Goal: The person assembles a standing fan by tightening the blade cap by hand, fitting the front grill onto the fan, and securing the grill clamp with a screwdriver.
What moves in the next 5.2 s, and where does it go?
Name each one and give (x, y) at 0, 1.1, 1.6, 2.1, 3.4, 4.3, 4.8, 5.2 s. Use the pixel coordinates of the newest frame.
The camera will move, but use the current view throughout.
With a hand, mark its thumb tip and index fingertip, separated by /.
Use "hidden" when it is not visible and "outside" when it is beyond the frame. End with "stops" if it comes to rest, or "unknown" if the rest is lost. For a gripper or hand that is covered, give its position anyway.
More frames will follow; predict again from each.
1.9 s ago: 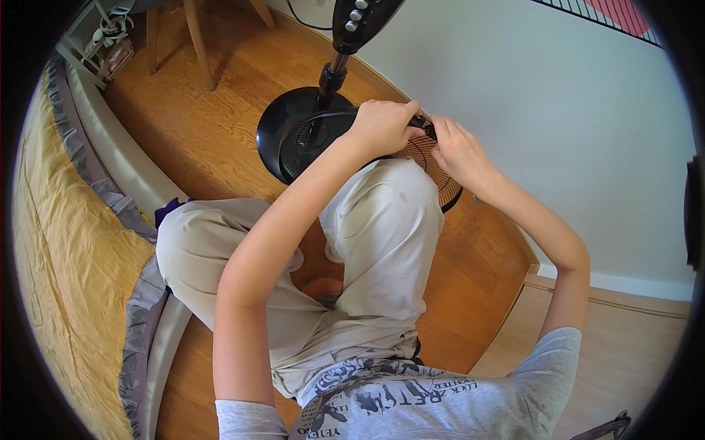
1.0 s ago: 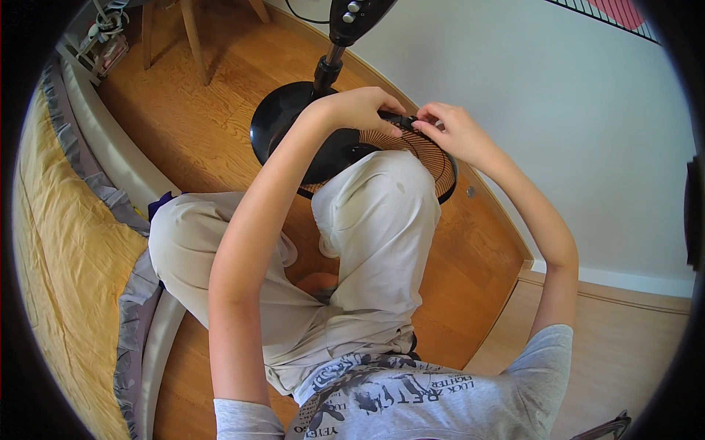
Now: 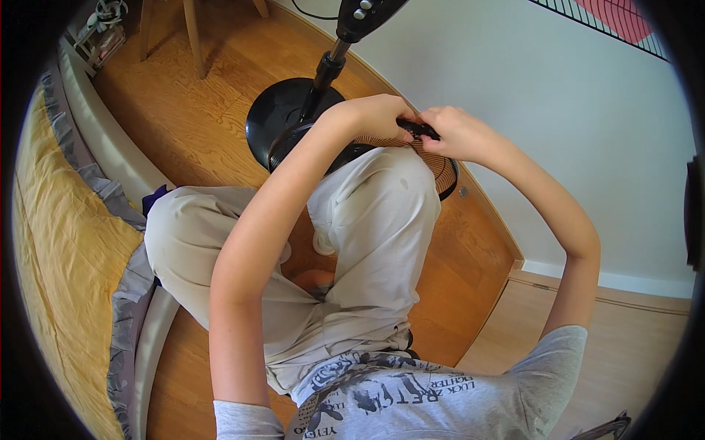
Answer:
black wire front fan grill: (358, 147) (366, 147) (365, 145) (361, 146) (373, 142) (368, 141) (368, 141) (374, 141)
left hand: (409, 141)/(416, 125) (399, 113)/(401, 107) (404, 117)/(407, 107) (398, 118)/(399, 104) (337, 119)/(355, 103) (326, 111)/(337, 95) (315, 106)/(317, 99) (320, 110)/(339, 94)
right hand: (427, 138)/(430, 127) (433, 127)/(436, 115) (442, 135)/(433, 117) (437, 137)/(430, 108) (406, 135)/(401, 112) (426, 126)/(419, 111) (433, 132)/(428, 113) (436, 133)/(433, 116)

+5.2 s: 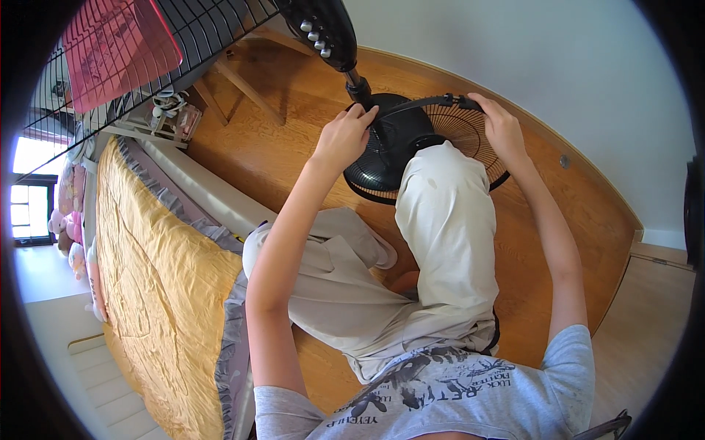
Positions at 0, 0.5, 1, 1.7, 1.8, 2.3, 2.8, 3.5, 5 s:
black wire front fan grill: (425, 141) (431, 140) (440, 146) (487, 175) (514, 184) (611, 221) (513, 185) hidden hidden
left hand: (365, 130)/(377, 110) (365, 123)/(378, 102) (358, 124)/(362, 115) (390, 114)/(399, 119) (413, 95)/(427, 100) (596, 183)/(587, 134) (423, 396)/(479, 254) unknown
right hand: (488, 111)/(475, 95) (489, 112)/(478, 95) (493, 134)/(479, 111) (554, 236)/(557, 227) (569, 260)/(576, 256) (526, 275)/(564, 272) (562, 174)/(536, 151) unknown

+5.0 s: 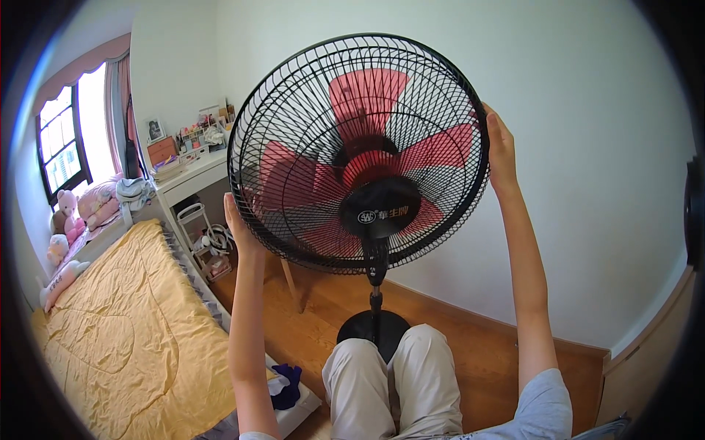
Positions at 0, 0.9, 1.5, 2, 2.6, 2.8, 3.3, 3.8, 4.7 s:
black wire front fan grill: (363, 165) (370, 167) (372, 198) (355, 211) (369, 208) (371, 207) (378, 204) (387, 191) (374, 170)
left hand: (226, 194)/(239, 191) (230, 198)/(241, 189) (205, 241)/(216, 228) (300, 314)/(312, 287) (364, 280)/(348, 262) (363, 277)/(348, 259) (375, 272)/(351, 259) (370, 268)/(350, 258) (365, 272)/(339, 262)
right hand: (491, 112)/(475, 103) (481, 99)/(469, 96) (513, 99)/(486, 98) (455, 70)/(458, 103) (511, 80)/(484, 76) (519, 81)/(498, 73) (499, 71)/(487, 63) unknown

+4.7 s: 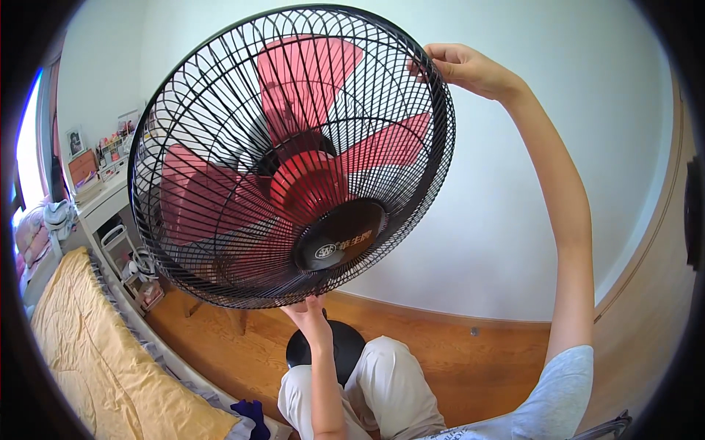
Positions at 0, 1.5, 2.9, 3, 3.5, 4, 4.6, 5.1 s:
black wire front fan grill: (306, 176) (301, 168) (299, 176) (306, 178) (321, 211) (324, 217) (320, 221) (300, 214)
left hand: (307, 295)/(275, 285) (301, 287)/(267, 283) (307, 287)/(270, 281) (310, 285)/(274, 280) (314, 294)/(277, 287) (306, 292)/(278, 284) (315, 298)/(283, 290) (267, 301)/(254, 285)
right hand: (429, 62)/(410, 68) (419, 59)/(409, 67) (443, 113)/(427, 104) (437, 162)/(424, 156) (423, 209)/(406, 208) (409, 208)/(396, 199) (417, 211)/(407, 201) (421, 209)/(397, 197)

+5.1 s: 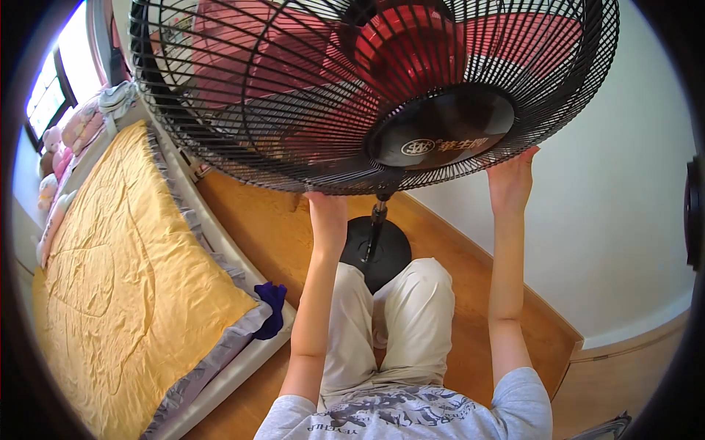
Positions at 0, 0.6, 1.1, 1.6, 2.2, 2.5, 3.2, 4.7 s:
black wire front fan grill: (402, 97) (409, 82) (404, 93) (398, 147) (403, 216) (360, 202) (347, 210) (369, 186)
left hand: (334, 184)/(325, 162) (280, 163)/(281, 138) (263, 159)/(278, 133) (275, 222)/(281, 185) (267, 306)/(294, 269) (270, 314)/(306, 281) (271, 288)/(301, 256) (255, 275)/(287, 281)
right hand: (538, 145)/(514, 120) (539, 144)/(512, 119) (508, 176)/(495, 139) (497, 210)/(456, 176) (489, 285)/(480, 263) (466, 303)/(456, 285) (456, 299)/(455, 280) (473, 300)/(479, 247)

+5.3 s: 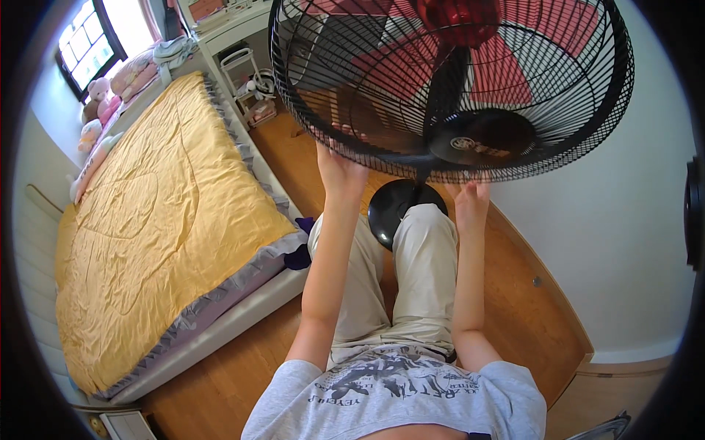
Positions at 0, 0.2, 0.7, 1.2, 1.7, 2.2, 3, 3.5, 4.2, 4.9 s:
black wire front fan grill: (463, 93) (476, 81) (462, 66) (465, 56) (460, 44) (461, 37) (444, 27) (444, 22) (435, 18) (444, 13)
left hand: (318, 130)/(336, 117) (339, 95)/(352, 89) (329, 81)/(347, 68) (320, 69)/(341, 55) (323, 66)/(339, 61) (308, 68)/(331, 55) outside unknown
right hand: (475, 183)/(478, 155) (478, 155)/(482, 133) (474, 131)/(487, 114) (479, 131)/(491, 117) (480, 124)/(490, 110) (484, 127)/(490, 113) (483, 129)/(490, 115) (481, 129)/(465, 104) (439, 130)/(457, 109) (442, 130)/(453, 114)

